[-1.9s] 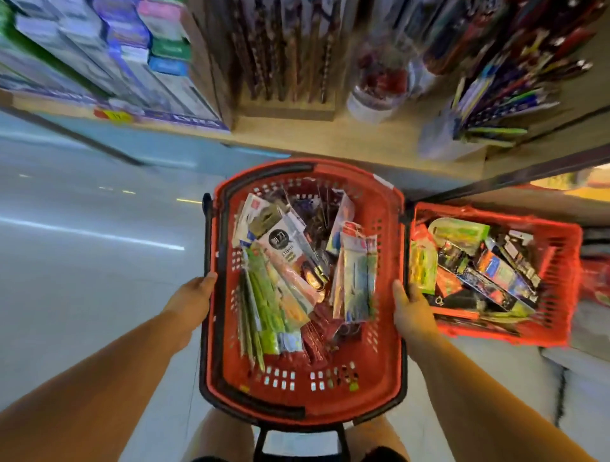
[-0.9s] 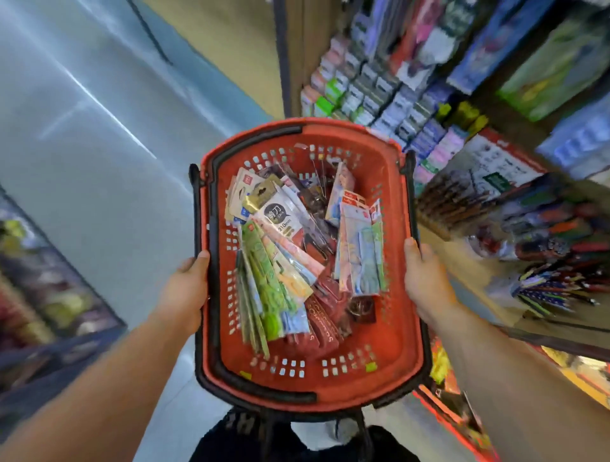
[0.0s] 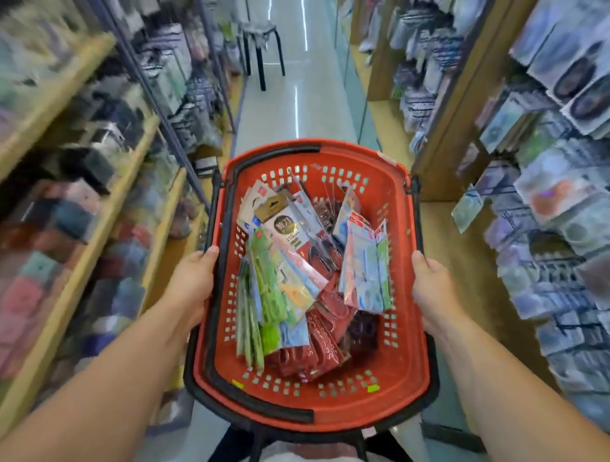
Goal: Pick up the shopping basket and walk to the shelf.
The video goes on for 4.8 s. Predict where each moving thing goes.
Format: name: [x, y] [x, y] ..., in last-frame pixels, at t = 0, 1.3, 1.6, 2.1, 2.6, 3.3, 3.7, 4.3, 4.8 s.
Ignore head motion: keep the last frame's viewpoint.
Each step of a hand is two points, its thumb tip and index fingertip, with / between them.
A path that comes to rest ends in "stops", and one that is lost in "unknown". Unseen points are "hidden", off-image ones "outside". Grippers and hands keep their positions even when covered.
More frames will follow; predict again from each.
red shopping basket with black handles: [313, 291] [285, 45] [279, 24] outside outside outside outside outside outside
left hand: [215, 248]/[229, 258] [238, 28]/[245, 38] [239, 11]/[245, 19] outside outside outside outside outside outside
right hand: [411, 248]/[398, 268] [325, 19]/[322, 37] [315, 2]/[311, 11] outside outside outside outside outside outside

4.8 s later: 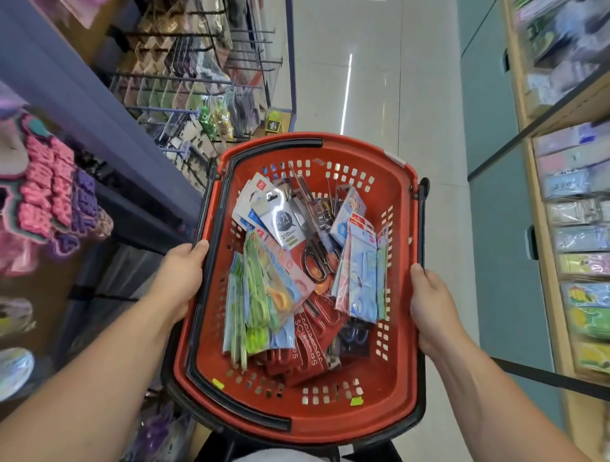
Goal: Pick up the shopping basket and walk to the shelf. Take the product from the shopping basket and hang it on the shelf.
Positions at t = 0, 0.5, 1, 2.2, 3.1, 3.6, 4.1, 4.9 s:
red shopping basket with black handles: [300, 291] [308, 291] [304, 297] [301, 301] [302, 295] [316, 294] stops
blue cartoon scissors pack: [347, 213] [347, 213] [347, 213] [347, 213] [347, 213] [347, 213] [363, 257] [317, 271]
green cartoon scissors pack: hidden hidden hidden hidden [365, 312] [349, 322] [309, 354] [305, 354]
bunch of blue scissors packs with red labels: [359, 270] [359, 270] [359, 270] [359, 270] [345, 275] [316, 292] [269, 355] [266, 378]
left hand: [204, 238]/[218, 253] [213, 242]/[222, 259] [207, 250]/[219, 270] [298, 317]/[277, 307] [365, 309]/[337, 298] [342, 327]/[320, 315] [308, 366]/[291, 358] [304, 361]/[285, 363]
right hand: [414, 261]/[398, 275] [416, 284]/[399, 293] [412, 285]/[391, 289] [399, 250]/[412, 248] [405, 240]/[406, 241] [403, 237]/[406, 215] [369, 261]/[362, 253] [331, 272]/[316, 222]

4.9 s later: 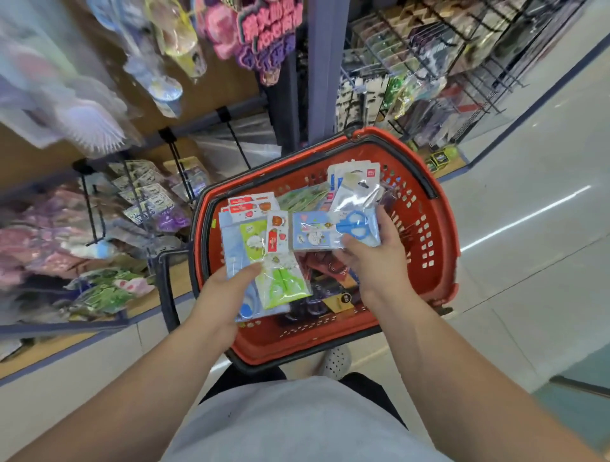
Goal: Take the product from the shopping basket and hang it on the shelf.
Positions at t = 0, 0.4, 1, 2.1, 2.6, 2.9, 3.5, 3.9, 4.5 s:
green scissors pack: hidden hidden hidden [293, 223] [260, 243] [254, 228] [207, 237] [208, 221] [140, 254]
orange and teal scissors pack: hidden hidden hidden [305, 238] [282, 230] [277, 218] [185, 251] [187, 255] [86, 307]
light blue scissors pack: hidden hidden hidden hidden hidden hidden [157, 245] [143, 261] [19, 333]
pink scissors pack: hidden hidden hidden hidden hidden hidden [141, 240] [121, 259] outside
blue cartoon scissors pack: [335, 230] [291, 239] [200, 250] [195, 250] [217, 258] [208, 255] hidden hidden hidden
green cartoon scissors pack: [273, 259] [249, 256] hidden hidden hidden hidden hidden hidden hidden
bunch of blue scissors packs with red labels: [241, 252] [203, 233] [163, 197] [166, 193] [190, 200] [180, 191] [135, 201] [95, 210] outside
left hand: [267, 256]/[259, 253] [236, 248]/[234, 237] [211, 249]/[210, 239] [207, 253]/[197, 242] [231, 252]/[224, 243] [224, 263]/[215, 245] [185, 259]/[198, 241] [179, 264]/[179, 248] [106, 311]/[89, 290]
right hand: [342, 238]/[372, 205] [301, 247]/[317, 223] [209, 266]/[212, 269] [295, 231]/[305, 227] [268, 248]/[266, 229] [250, 236]/[261, 214] [207, 237]/[209, 226] [212, 233]/[210, 222] [150, 269]/[138, 245]

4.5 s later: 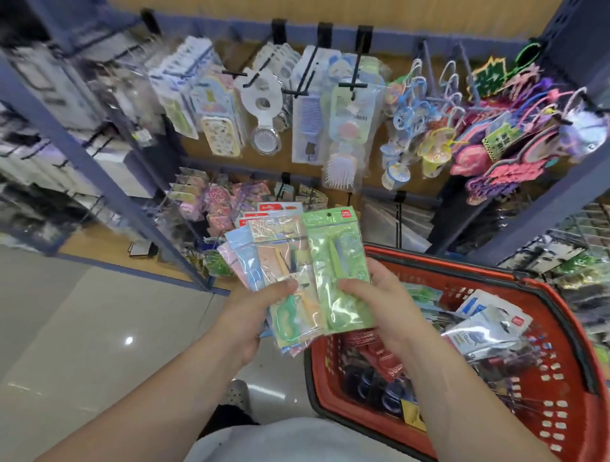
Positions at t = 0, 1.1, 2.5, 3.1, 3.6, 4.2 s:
green scissors pack: [339, 270] [45, 87] outside outside outside outside
orange and teal scissors pack: [289, 279] outside outside outside outside outside
light blue scissors pack: [252, 269] outside outside outside outside outside
pink scissors pack: [234, 264] outside outside outside outside outside
bunch of blue scissors packs with red labels: [273, 211] outside outside outside outside outside
left hand: [304, 292]/[290, 268] outside outside outside outside outside
right hand: [337, 282]/[339, 262] [6, 16]/[56, 28] outside outside outside outside

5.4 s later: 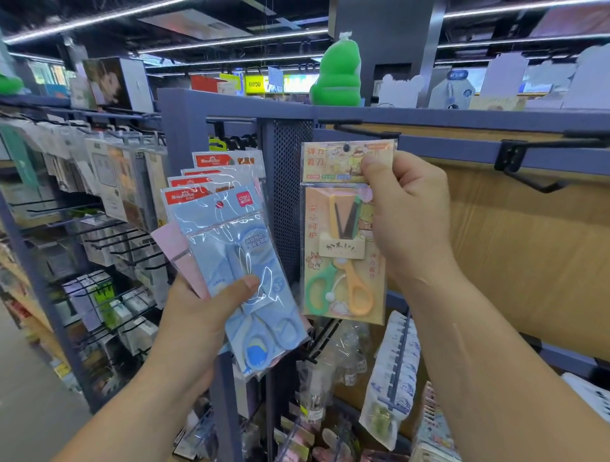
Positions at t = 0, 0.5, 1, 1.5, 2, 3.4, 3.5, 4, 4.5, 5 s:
orange and teal scissors pack: [345, 231] [362, 223] [374, 204] [374, 204] [374, 204] hidden hidden hidden hidden hidden
light blue scissors pack: [243, 276] [250, 270] [271, 274] [313, 304] [343, 289] [368, 213] [369, 206] [369, 206] [369, 206] hidden
pink scissors pack: [183, 259] [194, 252] [213, 254] [252, 270] [269, 303] [251, 295] [256, 298] [291, 309] [301, 305] [340, 240]
blue cartoon scissors pack: hidden hidden hidden hidden hidden hidden hidden hidden [246, 257] [236, 272]
bunch of blue scissors packs with red labels: [217, 173] [227, 171] [248, 176] [284, 192] [255, 200] [234, 185] [240, 187] [274, 193] [272, 190] [231, 176]
left hand: [251, 285]/[243, 252] [261, 276]/[255, 247] [280, 280]/[274, 251] [311, 302]/[304, 265] [279, 289]/[283, 268] [259, 287]/[259, 255] [265, 289]/[265, 261] [302, 310]/[283, 266] [270, 285]/[274, 267] [240, 269]/[239, 252]
right hand: [369, 152]/[360, 184] [383, 168]/[368, 189] [386, 187]/[403, 191] [305, 240]/[317, 251] [343, 221]/[333, 224] [395, 173]/[405, 183] [368, 177]/[381, 192] [286, 258]/[296, 247] [319, 244]/[308, 234] [367, 157]/[361, 198]

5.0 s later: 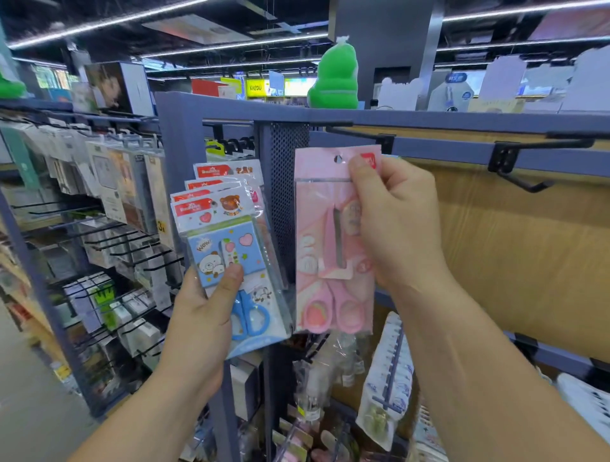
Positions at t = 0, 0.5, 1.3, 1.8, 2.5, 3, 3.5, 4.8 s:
pink scissors pack: [335, 240] [349, 229] [365, 205] [365, 205] hidden hidden hidden hidden
blue cartoon scissors pack: [232, 271] [234, 271] [283, 284] [294, 293] [338, 231] [357, 216] [361, 197] [361, 197]
green cartoon scissors pack: hidden hidden hidden [244, 255] [248, 281] [246, 282] [275, 285] [299, 304]
bunch of blue scissors packs with red labels: [227, 177] [229, 173] [276, 185] [224, 198] [196, 193] [196, 184] [238, 178] [252, 234]
left hand: [236, 268]/[235, 252] [237, 268]/[237, 248] [291, 285]/[277, 259] [260, 274]/[264, 259] [243, 267]/[244, 254] [241, 273]/[245, 255] [275, 275]/[273, 254] [268, 276]/[281, 263]
right hand: [359, 158]/[354, 199] [368, 161]/[366, 197] [278, 245]/[310, 244] [304, 252]/[297, 235] [364, 149]/[363, 187] [375, 169]/[379, 192] [290, 225]/[312, 241] [336, 227]/[320, 241]

